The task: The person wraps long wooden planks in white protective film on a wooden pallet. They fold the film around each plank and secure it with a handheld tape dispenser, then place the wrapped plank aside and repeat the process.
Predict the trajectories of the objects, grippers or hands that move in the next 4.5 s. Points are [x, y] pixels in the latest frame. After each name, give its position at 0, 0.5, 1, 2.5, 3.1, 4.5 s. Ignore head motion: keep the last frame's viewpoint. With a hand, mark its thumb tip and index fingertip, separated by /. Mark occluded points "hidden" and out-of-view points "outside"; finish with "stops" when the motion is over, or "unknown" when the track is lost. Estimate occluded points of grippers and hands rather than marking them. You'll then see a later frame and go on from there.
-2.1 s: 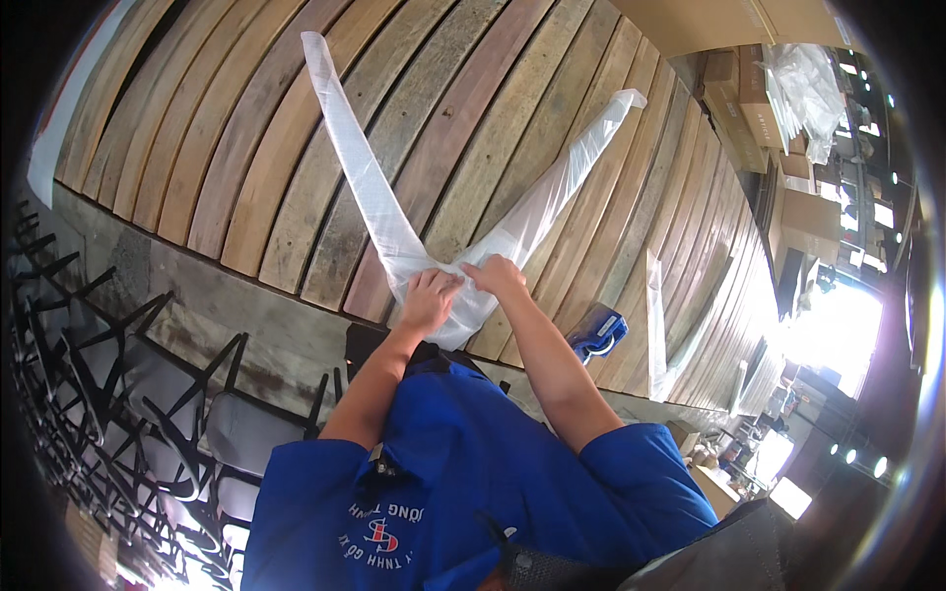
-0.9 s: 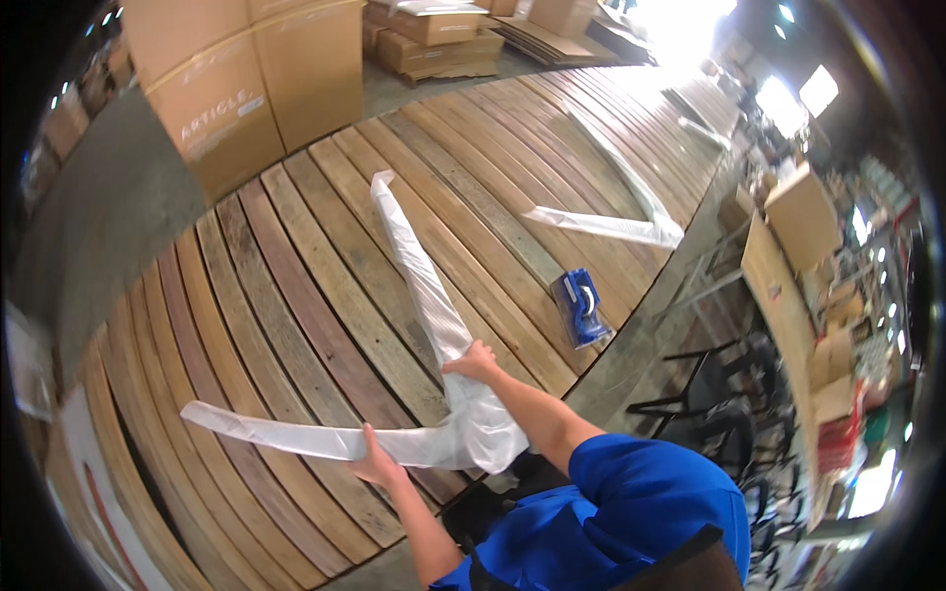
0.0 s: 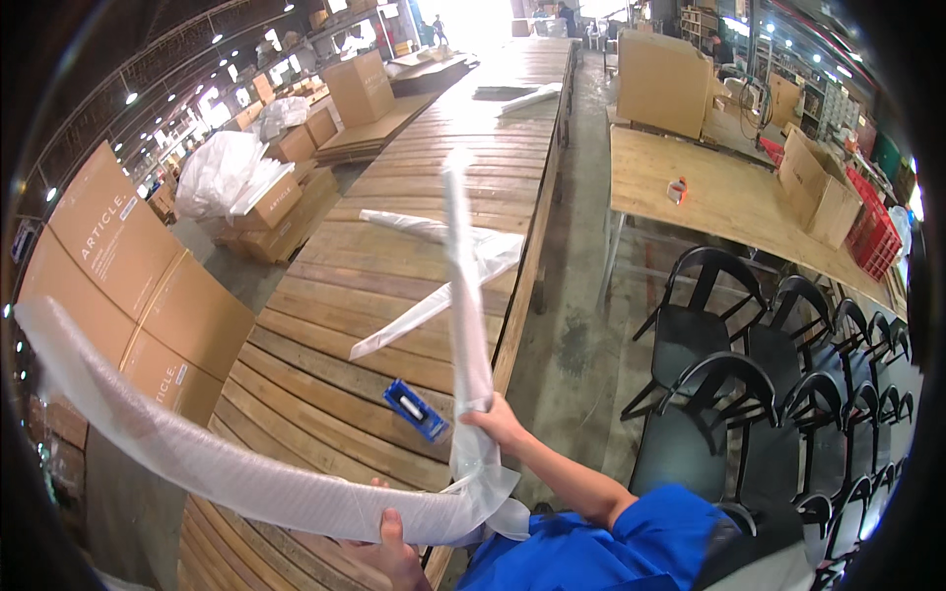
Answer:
white-wrapped V-shaped plank: [476, 488] [572, 280] [522, 196] [371, 426] stops
blue tape dispenser: [415, 409] [415, 409] [415, 409] [415, 404] [387, 509] hidden
left hand: [385, 516]/[332, 496] [432, 346]/[414, 339] [464, 328]/[461, 329] [558, 539]/[558, 543] outside unknown
right hand: [462, 417]/[474, 400] [572, 274]/[610, 250] [538, 237]/[553, 213] [409, 417]/[418, 382] [394, 511]/[384, 476] outside

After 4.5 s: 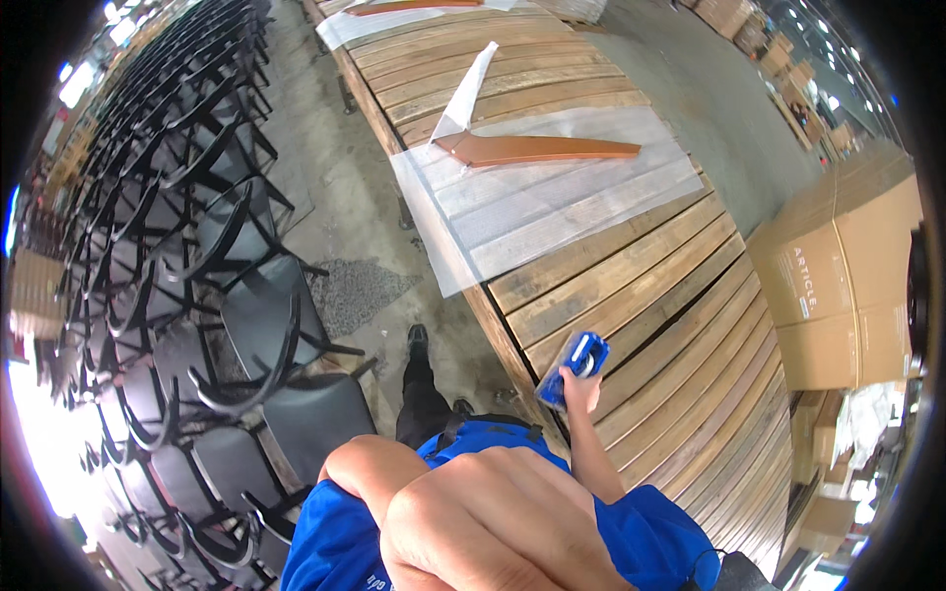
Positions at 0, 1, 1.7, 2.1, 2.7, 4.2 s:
blue tape dispenser: [573, 369] [564, 309] stops
brown V-shaped wooden plank: [495, 149] [495, 149] [490, 171] [517, 168] [551, 160] [551, 160]
white protective film sheet: [540, 199] [540, 199] [540, 199] [540, 199] [572, 195] [571, 166]
left hand: outside [410, 141]/[404, 148] [461, 121]/[438, 109] [476, 115]/[444, 110] [435, 175]/[435, 152] [520, 183]/[534, 178]
right hand: [563, 370]/[592, 376] [538, 206]/[559, 217] [509, 156]/[532, 180] [535, 154]/[564, 170] [508, 206]/[531, 210] [607, 175]/[618, 180]

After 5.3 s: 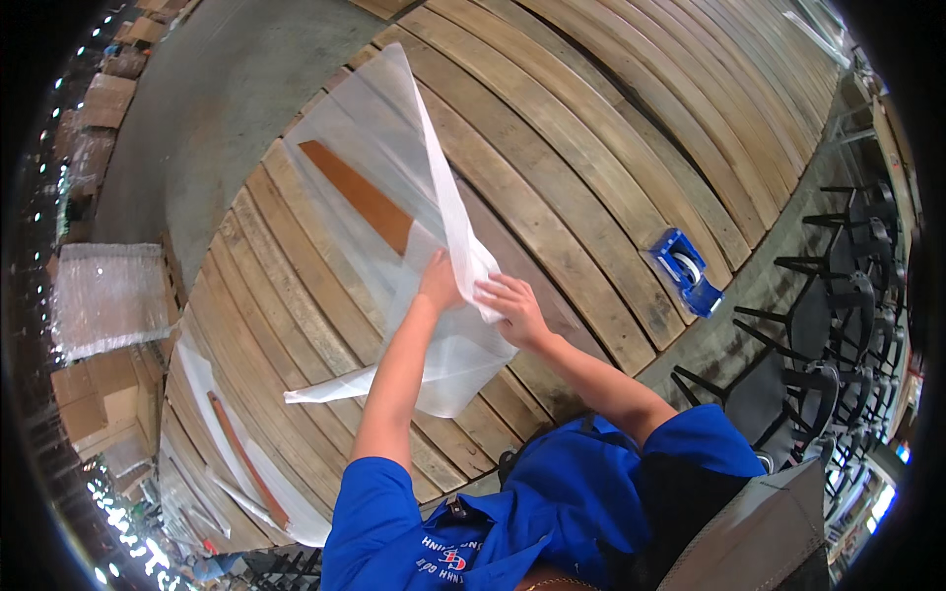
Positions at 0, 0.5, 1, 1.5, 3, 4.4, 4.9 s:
brown V-shaped wooden plank: [451, 288] [451, 288] [451, 288] [451, 288] [372, 449] [312, 527] [278, 548]
white protective film sheet: [421, 222] [397, 266] [386, 253] [416, 211] [220, 336] [266, 391] [214, 506]
left hand: [472, 278]/[473, 262] [482, 372]/[467, 353] [477, 287]/[434, 279] [485, 274]/[446, 266] [381, 467]/[352, 424] [276, 510]/[274, 487] [264, 552]/[245, 508]
right hand: [499, 314]/[474, 297] [495, 363]/[483, 356] [454, 306]/[454, 284] [408, 220]/[426, 183] [95, 526]/[92, 470] [234, 420]/[241, 410] [233, 566]/[226, 555]

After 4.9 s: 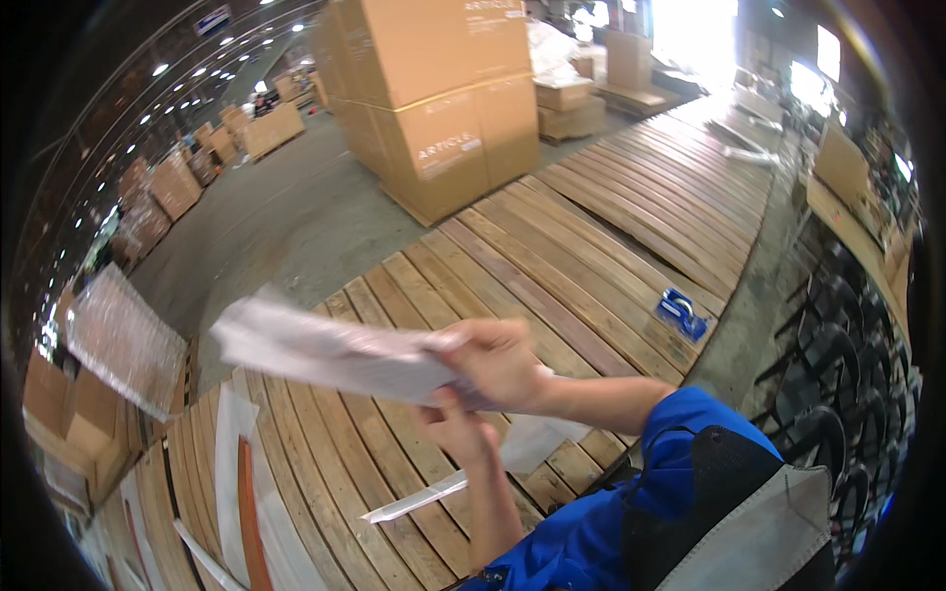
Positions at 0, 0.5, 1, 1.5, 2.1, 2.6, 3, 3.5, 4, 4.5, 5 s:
blue tape dispenser: [681, 313] [681, 313] [685, 299] [664, 336] stops
brown V-shaped wooden plank: [466, 381] [600, 374] [634, 343] [626, 353] [611, 363] [595, 359] [575, 340] [523, 322] [540, 319] [552, 356] [588, 376]
white protective film sheet: [384, 359] [606, 371] [638, 340] [629, 352] [602, 367] [566, 365] [519, 335] [456, 290] [501, 302] [511, 331] [564, 347]
left hand: [443, 390]/[417, 372] [501, 323]/[429, 340] [545, 269]/[500, 278] [523, 283]/[488, 286] [490, 326]/[468, 316] [449, 358]/[416, 350] [463, 325]/[431, 321] [481, 313]/[469, 295] [449, 290]/[450, 270] [543, 369]/[547, 368] [565, 400]/[561, 406]
right hand: [438, 345]/[427, 344] [517, 429]/[504, 411] [672, 312]/[678, 289] [656, 339]/[668, 345] [661, 349]/[657, 356] [667, 376]/[671, 380] [624, 371]/[622, 380] [495, 302]/[514, 310] [536, 297]/[560, 297] [561, 346]/[560, 331] [575, 350]/[583, 353]

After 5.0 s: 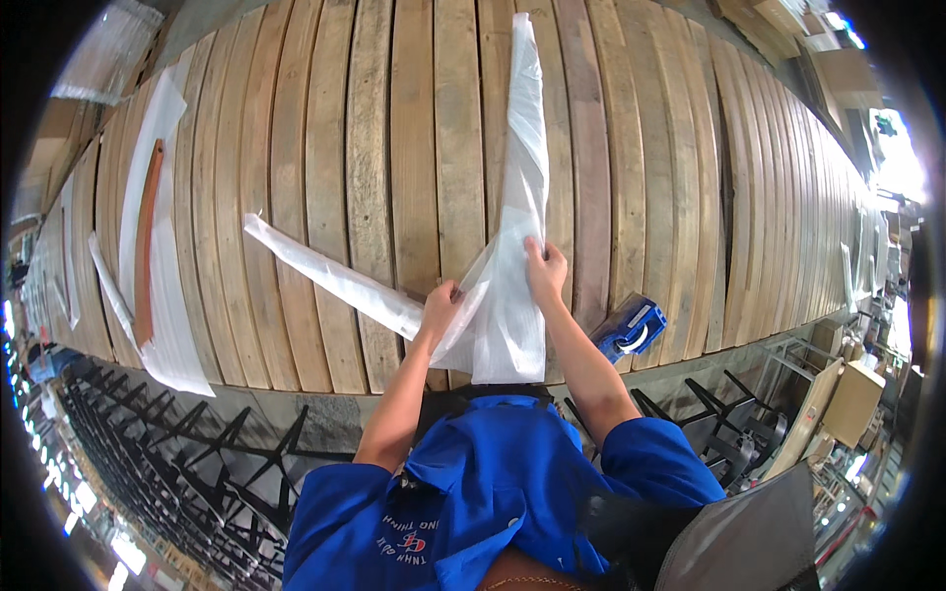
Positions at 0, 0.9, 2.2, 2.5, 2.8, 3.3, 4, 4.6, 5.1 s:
blue tape dispenser: [630, 331] [630, 331] [630, 331] [630, 331] [630, 331] [630, 331] [630, 331] [621, 326] [592, 359]
brown V-shaped wooden plank: [513, 288] [503, 304] stops
white protective film sheet: [517, 236] [508, 264] stops
left hand: [467, 291]/[462, 290] [477, 297]/[469, 288] [466, 314]/[462, 302] [480, 327]/[477, 305] [487, 337]/[485, 309] [498, 341]/[494, 312] [486, 334]/[481, 306] [452, 381]/[447, 365] [415, 434]/[411, 426]
right hand: [531, 241]/[539, 247] [486, 321]/[487, 308] [608, 342]/[595, 343] [582, 363]/[575, 365] [593, 361]/[586, 362] [474, 299]/[490, 297] [540, 306]/[562, 308] [613, 321]/[645, 321] [589, 358]/[621, 337]

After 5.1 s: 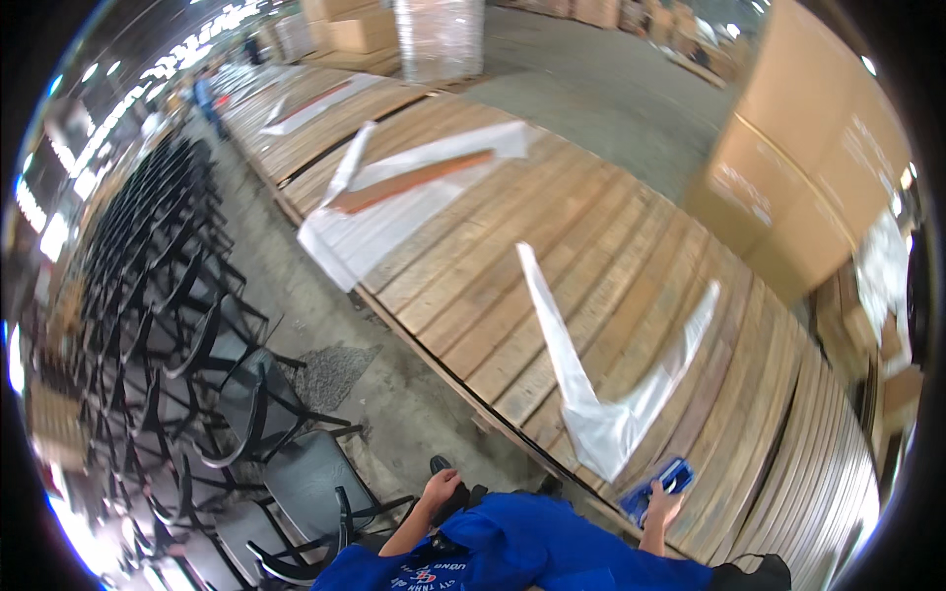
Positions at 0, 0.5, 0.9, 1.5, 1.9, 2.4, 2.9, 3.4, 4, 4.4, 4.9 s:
blue tape dispenser: [658, 491] [493, 377] [467, 297] [460, 270] stops
brown V-shaped wooden plank: [372, 192] [372, 192] [372, 192] [372, 192] [372, 192] [372, 192] [372, 192] [392, 200] [388, 202] [383, 205] [383, 210]
white protective film sheet: [402, 207] [402, 207] [402, 207] [402, 207] [421, 224] [435, 209] [437, 195] [447, 185] [447, 175] [442, 186] [451, 193]
left hand: [464, 475]/[461, 471] [374, 429]/[374, 427] [351, 397]/[351, 397] [351, 201]/[350, 194] [389, 179]/[391, 180] [450, 148]/[455, 159] [439, 147]/[444, 153] [460, 139]/[468, 141] [434, 127]/[436, 130] [431, 146]/[433, 157] [453, 99]/[457, 103]
right hand: [659, 486]/[681, 488] [487, 379]/[517, 363] [461, 298]/[490, 289] [404, 248]/[424, 239] [417, 239]/[432, 237] [415, 237]/[429, 234] [418, 210]/[435, 211] [429, 188]/[450, 194] [420, 193]/[442, 203] [415, 194]/[436, 202] [412, 198]/[431, 207]

